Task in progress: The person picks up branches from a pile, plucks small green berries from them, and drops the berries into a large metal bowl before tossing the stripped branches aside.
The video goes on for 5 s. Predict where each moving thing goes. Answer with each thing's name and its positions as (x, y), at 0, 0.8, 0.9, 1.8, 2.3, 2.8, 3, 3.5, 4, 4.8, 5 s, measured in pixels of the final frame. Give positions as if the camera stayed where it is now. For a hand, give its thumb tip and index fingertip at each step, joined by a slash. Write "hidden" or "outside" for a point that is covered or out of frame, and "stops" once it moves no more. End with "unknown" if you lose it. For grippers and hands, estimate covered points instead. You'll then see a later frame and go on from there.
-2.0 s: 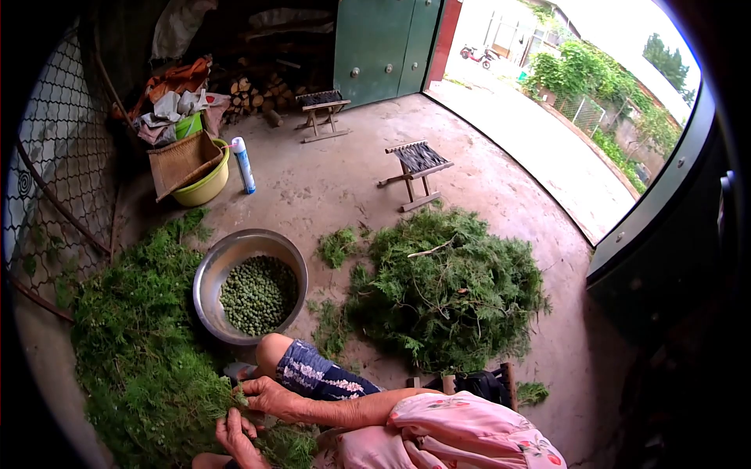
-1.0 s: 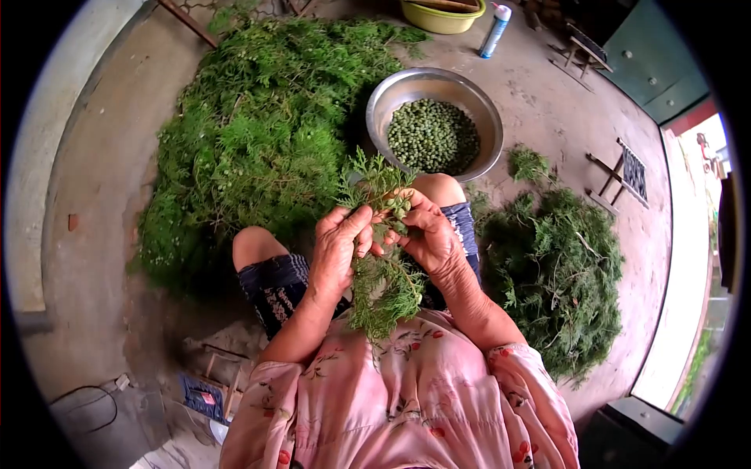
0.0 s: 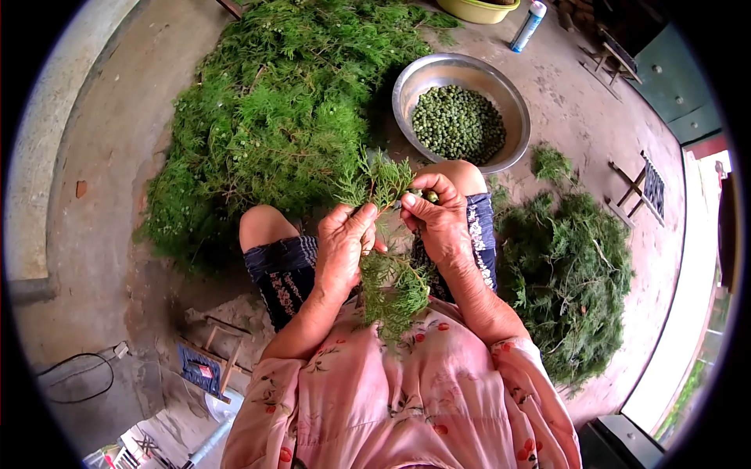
small green cypress sprig: (385, 240) (364, 245) (365, 244) (345, 251) (351, 254) (355, 255) (356, 259) (364, 261) (311, 247) (316, 241) (334, 226)
handful of green berries: (425, 197) (395, 223) (395, 222) (489, 123) hidden hidden hidden hidden hidden hidden hidden
left hand: (371, 205)/(374, 218) (346, 202)/(352, 216) (347, 202)/(353, 217) (330, 213)/(330, 230) (336, 210)/(341, 223) (343, 219)/(345, 229) (349, 223)/(353, 229) (354, 223)/(355, 233) (288, 192)/(303, 200) (296, 190)/(308, 195) (326, 204)/(332, 201)
right hand: (407, 196)/(412, 186) (387, 197)/(377, 189) (385, 197)/(378, 186) (502, 105)/(492, 108) (494, 97)/(484, 96) (370, 191)/(358, 179) (372, 205)/(353, 187) (386, 210)/(367, 192) (495, 105)/(490, 90) (355, 237)/(351, 216) (370, 195)/(367, 184)

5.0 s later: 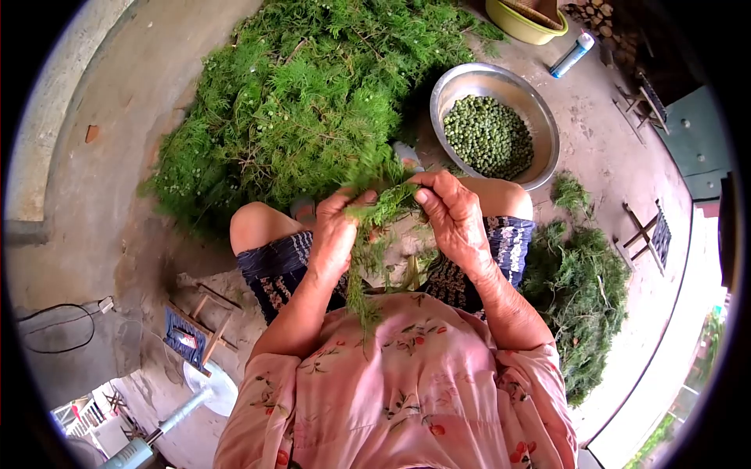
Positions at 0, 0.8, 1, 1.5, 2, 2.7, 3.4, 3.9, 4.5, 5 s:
small green cypress sprig: (373, 220) (314, 235) (316, 233) (333, 228) (314, 222) (333, 217) (349, 196) (462, 150) (596, 205) hidden
left hand: (368, 195)/(372, 193) (268, 177)/(283, 187) (272, 173)/(285, 192) (282, 178)/(291, 186) (270, 183)/(277, 198) (284, 178)/(294, 175) (332, 177)/(335, 174) (311, 171)/(320, 168) (296, 176)/(304, 172) (260, 124)/(266, 120)
right hand: (419, 196)/(418, 183) (519, 129)/(512, 123) (412, 212)/(407, 219) (376, 238)/(378, 242) (466, 182)/(467, 173) (378, 255)/(385, 191) (367, 246)/(365, 188) (452, 170)/(447, 163) (589, 202)/(586, 198) (481, 151)/(475, 166)

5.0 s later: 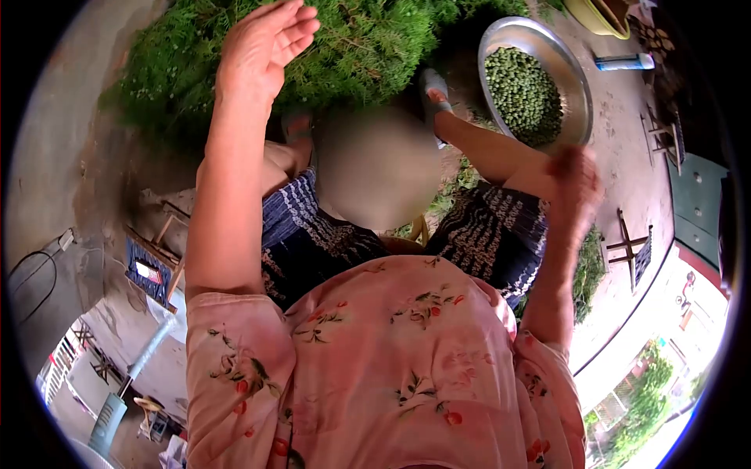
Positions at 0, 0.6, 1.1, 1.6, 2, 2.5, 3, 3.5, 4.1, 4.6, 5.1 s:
cypress branch with berries: hidden (347, 42) (347, 42) (347, 42) (347, 42) (347, 42) (331, 15) outside (322, 2) outside (333, 1)
left hand: (292, 5)/(300, 1) (226, 20)/(234, 18) (205, 22)/(216, 17) (185, 43)/(199, 36) (185, 44)/(194, 37) (201, 26)/(205, 22) (203, 21)/(206, 20) outside outside outside outside
right hand: (578, 145)/(560, 152) (377, 172)/(380, 171) (352, 143)/(353, 143) (316, 131)/(315, 127) (335, 109)/(331, 108) (478, 48)/(488, 42) (328, 38)/(335, 31) outside outside/(325, 9) outside outside

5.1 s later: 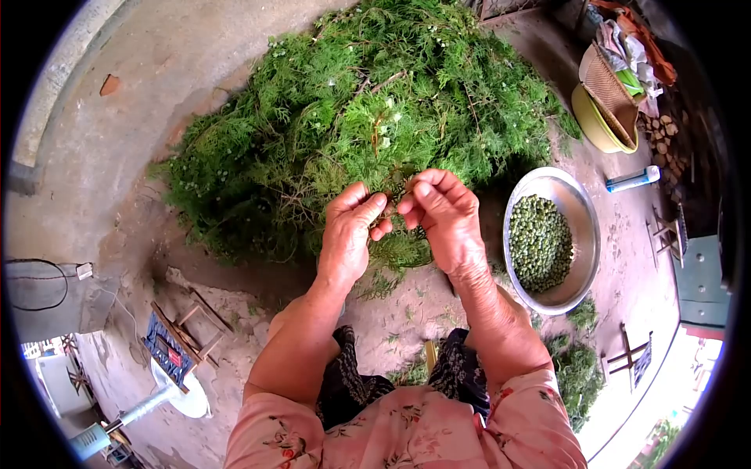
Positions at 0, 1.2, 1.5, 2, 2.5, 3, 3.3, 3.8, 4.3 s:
left hand: (381, 194)/(383, 201) (388, 187)/(392, 197) (392, 191)/(396, 201) (375, 188)/(378, 197) (383, 190)/(386, 203) (389, 194)/(393, 206) (379, 188)/(385, 193) (382, 186)/(389, 194) (389, 189)/(396, 209)
right hand: (417, 186)/(416, 182) (415, 188)/(407, 182) (421, 187)/(415, 183) (451, 165)/(445, 162) (416, 183)/(407, 176) (450, 161)/(441, 160) (411, 194)/(409, 183) (458, 160)/(443, 171) (454, 164)/(444, 157)

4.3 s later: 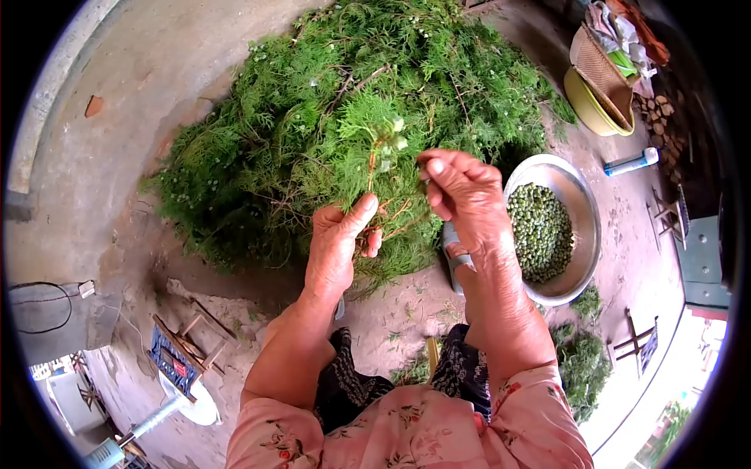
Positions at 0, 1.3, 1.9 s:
cypress branch with berries: (378, 193) (371, 210) (364, 198)
left hand: (367, 194)/(377, 214) (370, 200)/(370, 205) (363, 193)/(366, 193)
right hand: (434, 164)/(424, 156) (395, 194)/(382, 192) (404, 188)/(392, 176)

